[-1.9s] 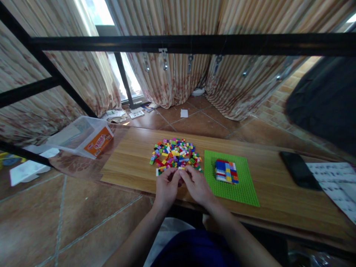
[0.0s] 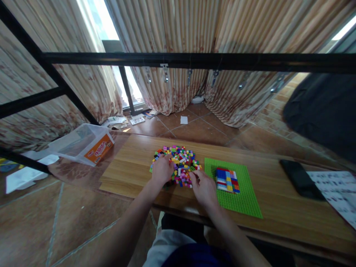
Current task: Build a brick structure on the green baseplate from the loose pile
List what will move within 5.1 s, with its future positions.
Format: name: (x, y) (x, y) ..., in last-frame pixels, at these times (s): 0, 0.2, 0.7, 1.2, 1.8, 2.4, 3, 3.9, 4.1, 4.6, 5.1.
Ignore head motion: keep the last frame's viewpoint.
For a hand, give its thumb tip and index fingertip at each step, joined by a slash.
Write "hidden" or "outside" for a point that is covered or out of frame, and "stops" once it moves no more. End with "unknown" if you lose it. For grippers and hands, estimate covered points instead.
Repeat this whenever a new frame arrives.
small lime green brick: hidden hidden hidden hidden (191, 176) (192, 183) hidden hidden hidden hidden hidden
left hand: (172, 162)/(172, 159) (172, 160)/(175, 155) (172, 160)/(175, 157) (183, 169)/(182, 172) (193, 178)/(192, 180) (195, 179)/(187, 188) (179, 178)/(175, 186) (171, 174)/(175, 175) (178, 172)/(180, 173) (175, 171)/(176, 164) (179, 169)/(179, 157)
right hand: (191, 173)/(191, 177) (193, 177)/(191, 181) (197, 181)/(194, 185) (197, 177)/(193, 173) (194, 181)/(193, 175) (191, 186)/(189, 185) (198, 187)/(198, 184) (184, 174)/(181, 169) (180, 174)/(177, 170) (191, 173)/(191, 174) (196, 177)/(196, 174)

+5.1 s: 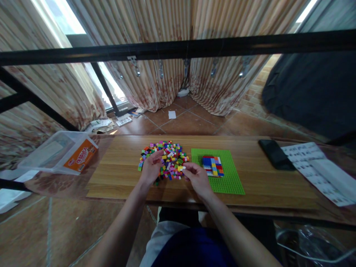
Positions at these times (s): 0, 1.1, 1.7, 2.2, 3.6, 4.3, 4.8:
small yellow brick: (180, 168) hidden (170, 177) (176, 181) stops
left hand: (165, 164)/(164, 152) (185, 173)/(185, 175) (175, 179)/(172, 177) (179, 183)/(175, 182) (167, 175)/(168, 171) (163, 157)/(164, 158) (164, 156)/(164, 157)
right hand: (182, 169)/(183, 166) (185, 171)/(183, 176) (180, 178)/(180, 182) (183, 179)/(180, 180) (182, 180)/(179, 180) (192, 190)/(187, 192) (208, 192)/(205, 193)

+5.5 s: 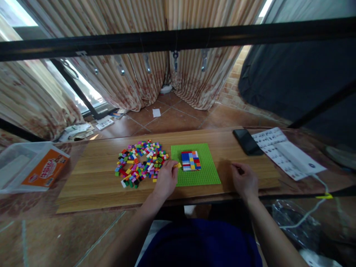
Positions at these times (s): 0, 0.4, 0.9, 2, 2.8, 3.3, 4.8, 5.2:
long yellow brick: (179, 165) (182, 163) (187, 162) (189, 160) (188, 161) stops
left hand: (176, 168)/(179, 166) (180, 166)/(182, 160) (185, 163)/(188, 163) (186, 162)/(189, 162) (187, 161)/(184, 158) (187, 161)/(185, 159) (149, 182)/(153, 182) (147, 181)/(151, 180)
right hand: (232, 166)/(231, 166) (230, 167)/(229, 166) (231, 167)/(229, 166) (230, 167)/(229, 166) (231, 167)/(229, 167) (230, 168)/(229, 167) (207, 179)/(205, 177) (171, 185)/(168, 184)

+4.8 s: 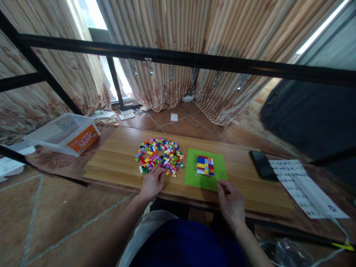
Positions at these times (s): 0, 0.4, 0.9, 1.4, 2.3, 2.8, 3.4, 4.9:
long white brick: hidden hidden hidden hidden (165, 160) (173, 168) (195, 173) (201, 168)
left hand: (163, 173)/(166, 174) (162, 172)/(166, 172) (167, 176)/(168, 176) (167, 179)/(166, 183) (166, 178)/(165, 181) (164, 174)/(164, 164) (191, 174)/(194, 174) (197, 168)/(199, 170)
right hand: (218, 185)/(216, 184) (183, 182)/(180, 179) (172, 173)/(169, 173) (174, 162)/(172, 161) (169, 161)/(165, 160) (174, 170)/(172, 167) (197, 174)/(194, 173) (205, 166)/(212, 161)

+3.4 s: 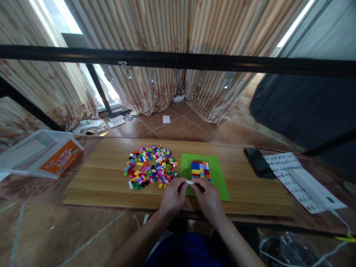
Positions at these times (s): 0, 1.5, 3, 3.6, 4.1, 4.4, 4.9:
long white brick: (190, 182) (197, 174) stops
white rectangular brick: hidden hidden hidden (163, 160) (192, 175) (195, 175) (196, 177)
left hand: (186, 184)/(189, 184) (192, 175)/(195, 178) (157, 161)/(158, 160) (160, 162)/(162, 161) (191, 174)/(194, 176) (193, 175)/(195, 176) (193, 176)/(195, 179)
right hand: (192, 184)/(189, 183) (200, 172)/(207, 165) (235, 183)/(234, 181) (233, 182)/(231, 181) stops

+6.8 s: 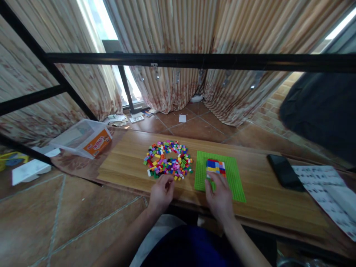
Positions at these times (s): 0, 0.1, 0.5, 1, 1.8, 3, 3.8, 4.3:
short white brick: (149, 173) (149, 173) (149, 173) (148, 173) (163, 180) (178, 189) (175, 194) (166, 183)
left hand: (172, 182)/(174, 182) (157, 180)/(158, 177) (150, 176)/(150, 169) (150, 176)/(149, 171) (167, 185)/(165, 179) (183, 194)/(179, 188) (178, 194)/(175, 192) (170, 187)/(166, 180)
right hand: (207, 181)/(205, 173) (193, 187)/(188, 181) (176, 183)/(171, 180) (174, 184)/(170, 181) (183, 181)/(179, 180) (180, 190)/(178, 192) (189, 183)/(187, 189) (181, 181)/(178, 179)

